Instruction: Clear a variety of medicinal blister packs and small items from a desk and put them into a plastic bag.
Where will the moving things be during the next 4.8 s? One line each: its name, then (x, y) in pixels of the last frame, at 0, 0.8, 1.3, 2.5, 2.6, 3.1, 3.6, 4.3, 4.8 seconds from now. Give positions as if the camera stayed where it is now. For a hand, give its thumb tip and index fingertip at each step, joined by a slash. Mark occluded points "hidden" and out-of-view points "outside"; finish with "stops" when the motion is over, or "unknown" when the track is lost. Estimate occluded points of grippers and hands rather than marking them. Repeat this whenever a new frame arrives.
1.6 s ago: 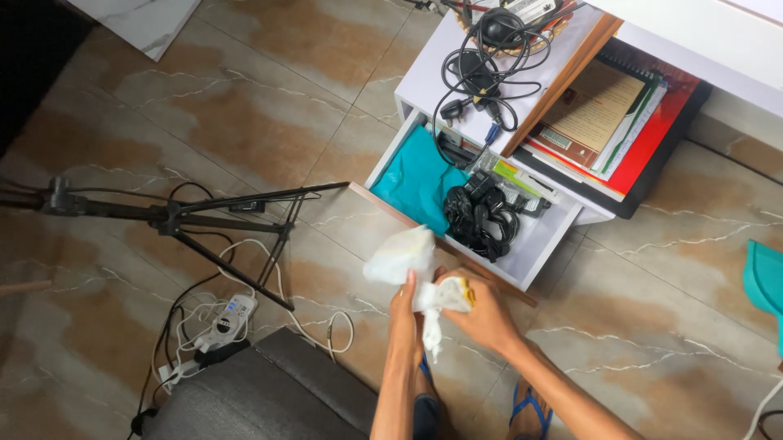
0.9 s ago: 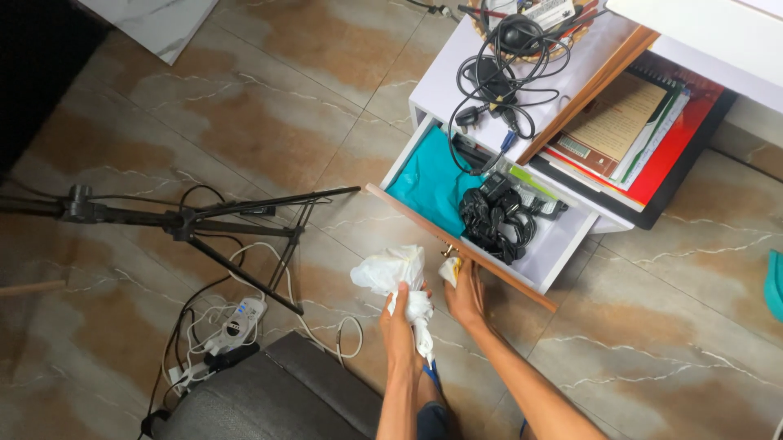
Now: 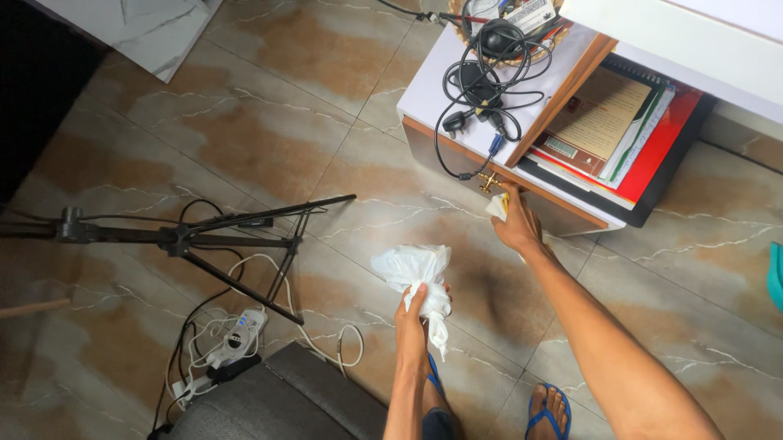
white plastic bag: (414, 271) (390, 276) hidden hidden hidden hidden hidden hidden hidden
white and yellow folded cloth: (498, 207) (495, 313) hidden hidden hidden hidden hidden hidden hidden
left hand: (420, 284)/(434, 277) (385, 295)/(421, 309) unknown
right hand: (493, 220)/(506, 183) (455, 326)/(457, 302) unknown

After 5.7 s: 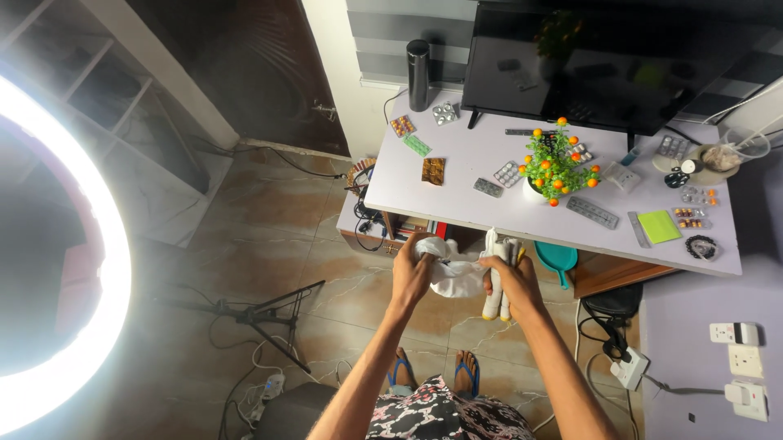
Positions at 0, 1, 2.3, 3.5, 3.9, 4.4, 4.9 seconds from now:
white plastic bag: (453, 270) (452, 257) (432, 302) (464, 272) (456, 264) (443, 249) (437, 237)
white and yellow folded cloth: (499, 269) (493, 245) (482, 283) (492, 235) (516, 237) (504, 267) (485, 282)
left hand: (430, 254)/(431, 237) (427, 243)/(443, 231) (451, 267)/(435, 265) (467, 288)/(456, 249) (441, 255)/(430, 271) (448, 252)/(448, 243) (425, 260)/(427, 251)
right hand: (483, 262)/(485, 266) (474, 255)/(474, 243) (492, 272)/(461, 262) (464, 236)/(478, 246) (493, 225)/(498, 236) (489, 234)/(485, 246) (481, 254)/(482, 255)

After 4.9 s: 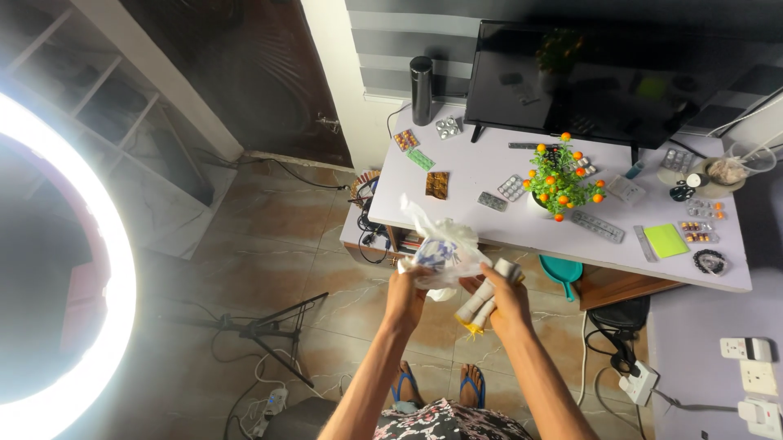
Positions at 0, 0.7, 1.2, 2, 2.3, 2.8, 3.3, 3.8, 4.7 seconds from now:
white plastic bag: (439, 251) (449, 284) (441, 319) (441, 306) (437, 282) (429, 278) (406, 260) (375, 255) (426, 239)
white and yellow folded cloth: (487, 296) (498, 287) (485, 275) (520, 284) (515, 266) (504, 283) (534, 281) (543, 251) hidden
potted plant with orange fruits: (559, 182) (559, 182) (559, 182) (559, 182) (559, 182) (559, 182) (559, 182) (555, 207) (614, 224)
left hand: (428, 273)/(429, 264) (390, 288)/(392, 277) (415, 273)/(419, 269) (398, 296)/(396, 286) (378, 278)/(391, 271) (358, 273)/(369, 265) (358, 240)/(371, 243) (322, 249)/(333, 252) (373, 226)/(381, 234)
right hand: (483, 267)/(484, 268) (493, 240)/(487, 243) (453, 266)/(465, 252) (500, 267)/(502, 267) (501, 250)/(495, 252) (501, 243)/(496, 244) (526, 254)/(526, 255) (522, 245)/(567, 231) (579, 242)/(622, 241)

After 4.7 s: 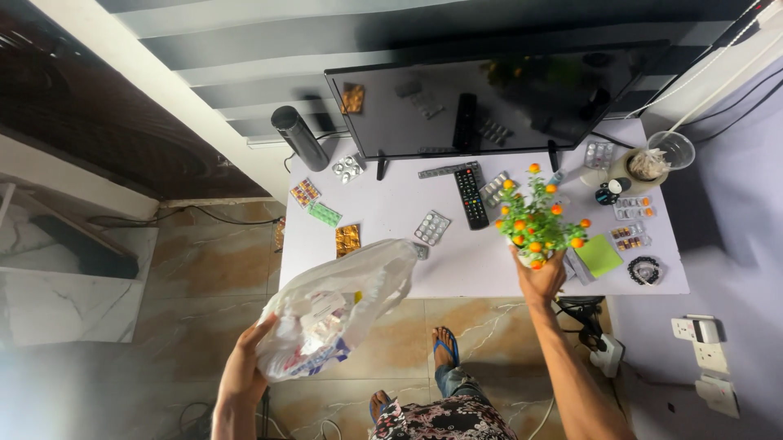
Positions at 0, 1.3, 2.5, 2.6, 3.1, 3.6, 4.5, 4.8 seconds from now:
white plastic bag: (336, 309) (479, 226) (478, 227) (480, 224) (487, 220) stops
white and yellow folded cloth: hidden (495, 240) (484, 253) (486, 244) (444, 233) (420, 277) (375, 213) (362, 230)
potted plant with orange fruits: (538, 224) (554, 192) stops
gold blister pack: (347, 240) (347, 240) (347, 240) (347, 240) (347, 240) (356, 237) (334, 231) (332, 231)
left hand: (269, 318)/(286, 316) (449, 193)/(451, 195) (453, 229)/(456, 226) (451, 223)/(468, 215) (344, 243)/(336, 247) (366, 246)/(345, 243) (346, 244)/(347, 228) (346, 242)/(348, 233)
right hand: (510, 248)/(553, 236) (497, 250)/(484, 228) (486, 264)/(475, 246) (483, 255)/(473, 232) (423, 230)/(424, 228) (406, 275)/(417, 264) (377, 207)/(379, 193) (370, 229)/(362, 211)

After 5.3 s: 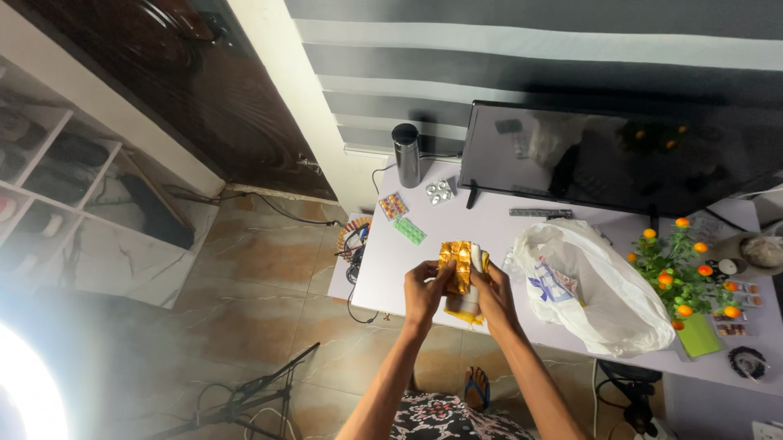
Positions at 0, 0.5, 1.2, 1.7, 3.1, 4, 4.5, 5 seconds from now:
white and yellow folded cloth: (472, 288) (484, 282) (440, 273) (459, 305) (560, 352) (557, 340) (525, 331) (510, 322)
gold blister pack: (455, 266) (429, 269) (442, 270) (454, 270) hidden hidden hidden hidden
left hand: (450, 263)/(452, 269) (427, 264)/(424, 255) (440, 292)/(450, 278) (452, 270)/(457, 264) (557, 275)/(551, 277) (410, 260)/(408, 241) (402, 244)/(414, 228) (419, 250)/(411, 236)
right hand: (472, 273)/(466, 271) (482, 275)/(488, 270) (451, 273)/(449, 256) (474, 275)/(474, 265) (546, 345)/(558, 323) (528, 327)/(546, 328) (497, 319)/(512, 320) (483, 311)/(499, 312)

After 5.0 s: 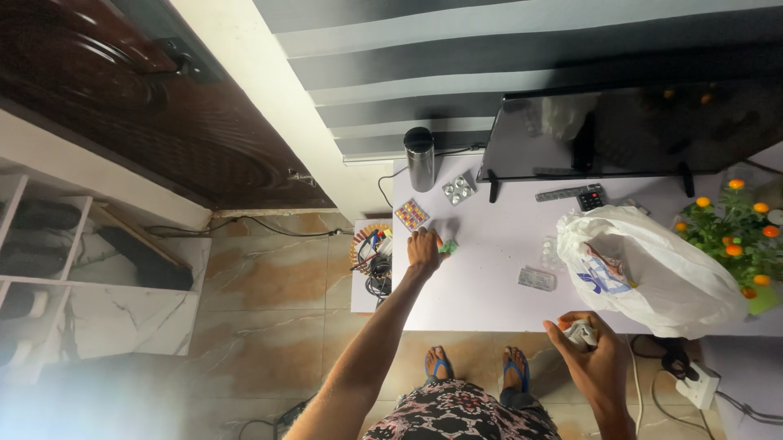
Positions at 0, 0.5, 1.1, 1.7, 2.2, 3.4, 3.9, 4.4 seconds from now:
white and yellow folded cloth: (581, 334) (525, 302) (497, 275) (509, 306) (532, 312) (647, 354) (660, 293) (669, 296)
green blister pack: (447, 246) (452, 261) (473, 297) (493, 313) (511, 328) (598, 325) (636, 279) (636, 269)
left hand: (447, 256)/(437, 242) (447, 255)/(457, 251) (476, 298)/(479, 284) (497, 307)/(508, 298) (509, 307)/(523, 305) (583, 329)/(583, 323) (535, 318)/(536, 309) (456, 343)/(458, 334)
right hand: (549, 326)/(565, 322) (527, 296)/(531, 290) (499, 271)/(504, 261) (513, 306)/(517, 292) (539, 315)/(544, 301) (614, 345)/(621, 333) (648, 286)/(653, 286) (641, 281)/(652, 283)

